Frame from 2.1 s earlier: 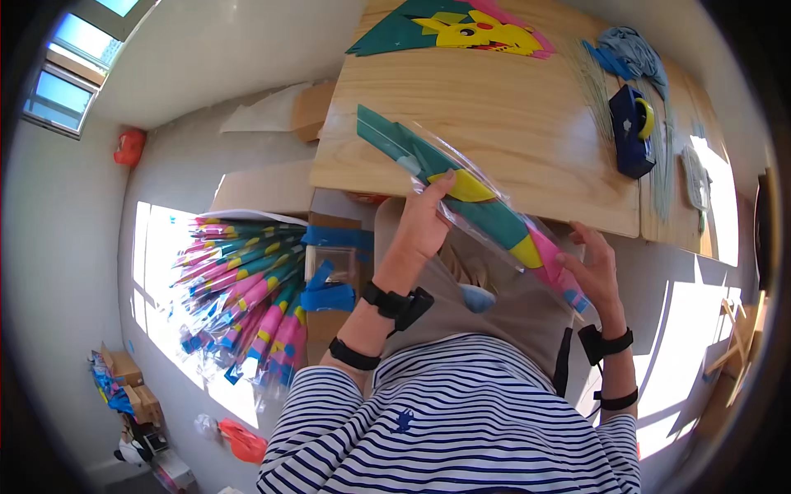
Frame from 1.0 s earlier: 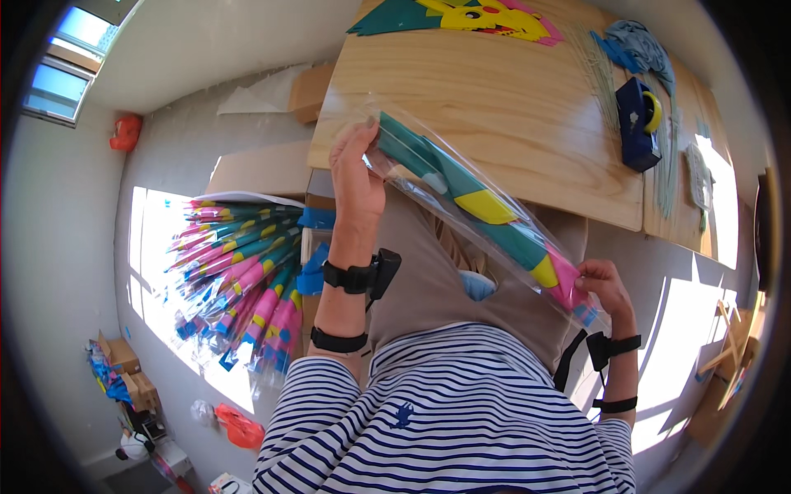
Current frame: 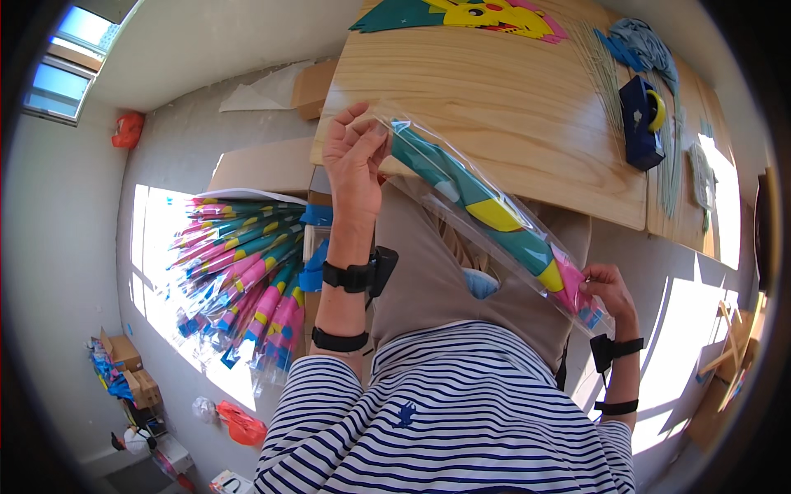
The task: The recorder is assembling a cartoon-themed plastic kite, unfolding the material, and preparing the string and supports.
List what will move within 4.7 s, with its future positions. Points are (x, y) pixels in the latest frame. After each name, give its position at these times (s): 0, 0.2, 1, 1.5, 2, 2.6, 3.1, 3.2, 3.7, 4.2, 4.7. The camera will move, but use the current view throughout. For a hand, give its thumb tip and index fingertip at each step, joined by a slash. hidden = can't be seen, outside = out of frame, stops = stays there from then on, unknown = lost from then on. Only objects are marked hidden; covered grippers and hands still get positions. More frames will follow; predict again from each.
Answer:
rolled kite in clear plastic sleeve: (492, 219) (492, 219) (492, 211) (455, 110) (430, 79) (427, 77) stops
left hand: (379, 124)/(371, 112) (378, 129)/(367, 110) (358, 120)/(357, 108) (436, 147)/(422, 130) (460, 132)/(453, 102) (463, 135)/(456, 106) stops
right hand: (582, 287)/(580, 285) (582, 287)/(580, 284) (584, 285)/(581, 282) (527, 133)/(533, 124) (510, 196)/(513, 188) (479, 175)/(474, 171) (473, 171)/(470, 168) (472, 177)/(468, 172) (477, 181)/(468, 171) (481, 185)/(476, 180) (476, 181)/(471, 175)

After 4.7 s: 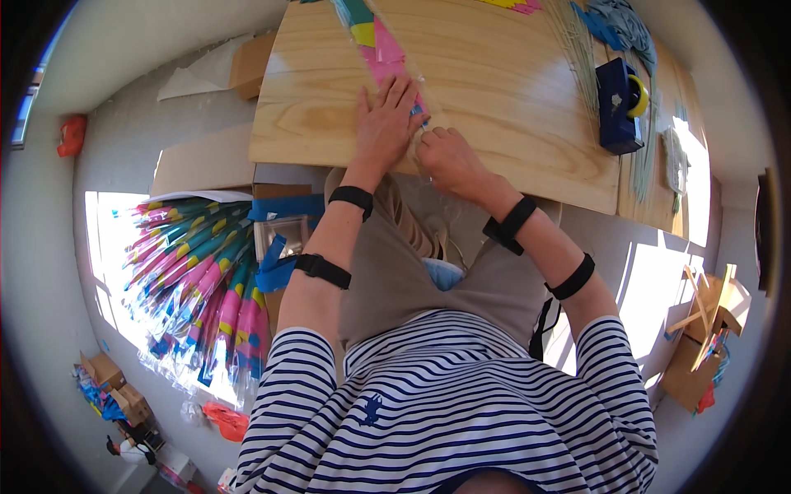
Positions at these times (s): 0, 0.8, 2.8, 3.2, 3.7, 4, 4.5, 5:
right hand: (435, 166)/(430, 160) (463, 169)/(460, 165) (434, 168)/(430, 164) (426, 163)/(422, 160) (481, 186)/(478, 175) (447, 156)/(439, 151) (473, 178)/(468, 174) (458, 225)/(462, 222)

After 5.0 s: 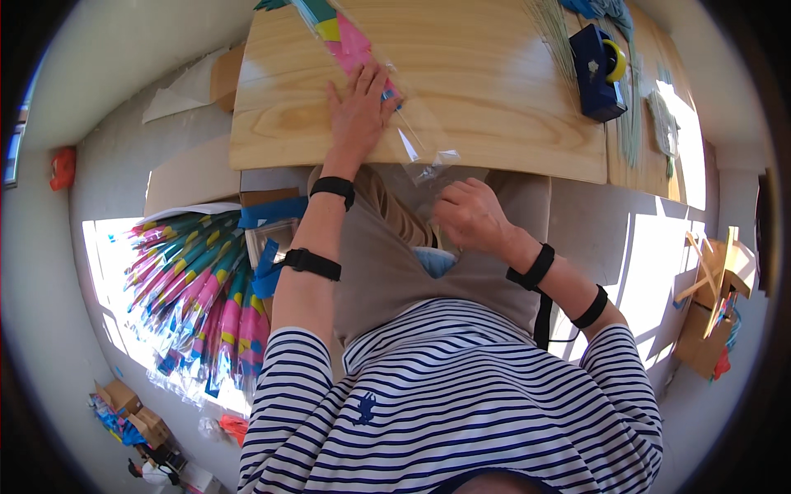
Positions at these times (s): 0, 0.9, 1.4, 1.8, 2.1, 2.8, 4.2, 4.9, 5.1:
rolled kite in clear plastic sleeve: (345, 42) (342, 45) (345, 47) (356, 56) (381, 74) (345, 47) (339, 27) (361, 49) (371, 52)
left hand: (395, 97)/(383, 68) (393, 165)/(380, 157) (414, 169)/(401, 160) (430, 177)/(423, 170) (362, 113)/(395, 115) (259, 22)/outside outside outside outside
right hand: (443, 209)/(446, 205) (433, 162)/(435, 158) (437, 157)/(433, 150) (457, 154)/(454, 157) (518, 191)/(516, 196) (550, 214)/(548, 212) (519, 221)/(520, 218) (546, 217)/(548, 214) (559, 209)/(562, 206)

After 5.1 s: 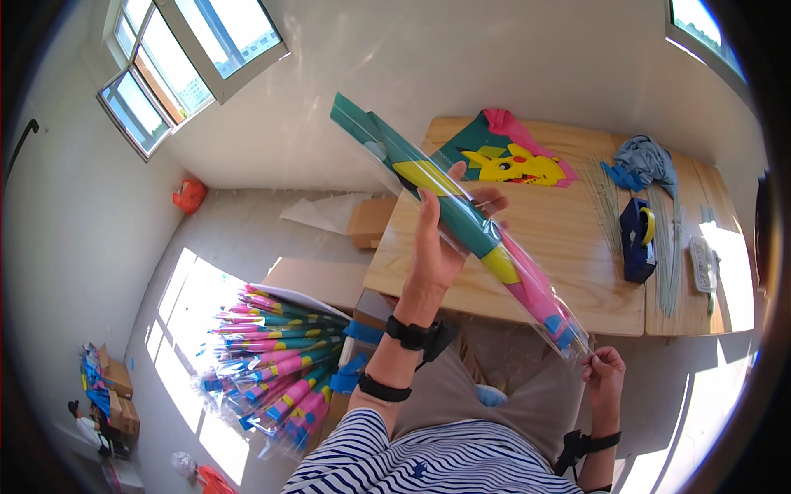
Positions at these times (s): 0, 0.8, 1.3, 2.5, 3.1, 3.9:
rolled kite in clear plastic sleeve: (476, 235) (466, 220) (454, 216) (468, 204) (469, 210) (468, 211)
left hand: (417, 188)/(470, 170) (438, 191)/(490, 182) (439, 187)/(457, 189) (473, 311)/(475, 294) (470, 302)/(469, 299) (484, 334)/(487, 298)
right hand: (596, 357)/(597, 354) (599, 344)/(599, 340) (566, 334)/(566, 333) (500, 303)/(490, 284) (506, 308)/(501, 295) (497, 293)/(500, 289)

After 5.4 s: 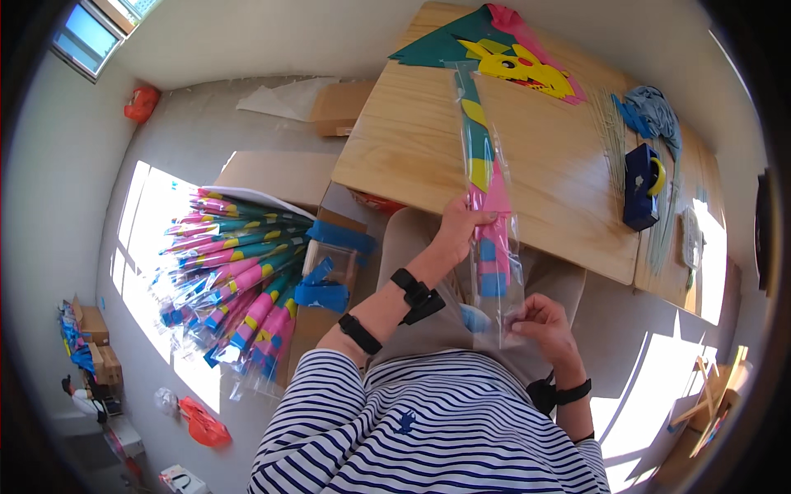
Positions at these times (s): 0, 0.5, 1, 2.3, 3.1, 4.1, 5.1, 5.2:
rolled kite in clear plastic sleeve: (486, 179) (182, 251) (231, 244) hidden hidden hidden hidden hidden
teal and pink Pikachu kite sheet: (492, 54) (492, 54) (492, 54) (500, 50) (504, 49) (520, 49) (531, 190) (524, 186)
left hand: (488, 212)/(487, 196) (153, 308)/(155, 291) (191, 250)/(194, 239) (417, 67)/(406, 59) (416, 58)/(411, 51) (458, 85)/(449, 83) (433, 154)/(425, 141) (441, 147)/(432, 133)
right hand: (517, 324)/(522, 316) (497, 302)/(496, 302) (488, 276)/(493, 278) (521, 244)/(525, 248) (520, 240)/(524, 247) (523, 204)/(517, 212) (559, 277)/(560, 271) (555, 268)/(557, 263)

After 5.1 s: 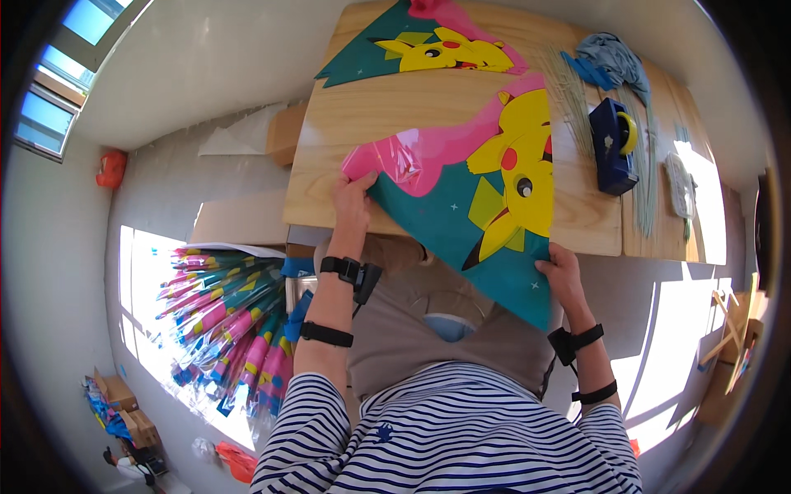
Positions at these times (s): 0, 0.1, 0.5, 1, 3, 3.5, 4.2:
teal and pink Pikachu kite sheet: (482, 185) (473, 184) (418, 187) (418, 198) (469, 189) (472, 189) (467, 151)
left hand: (374, 171)/(364, 159) (377, 164)/(366, 151) (400, 163)/(386, 148) (415, 166)/(410, 162) (401, 214)/(405, 175) (393, 130)/(386, 119) (420, 70)/(424, 47)
right hand: (537, 264)/(537, 258) (530, 256)/(532, 251) (485, 202)/(494, 189) (462, 163)/(453, 165) (528, 269)/(550, 241) (532, 254)/(545, 224) (488, 227)/(506, 190)

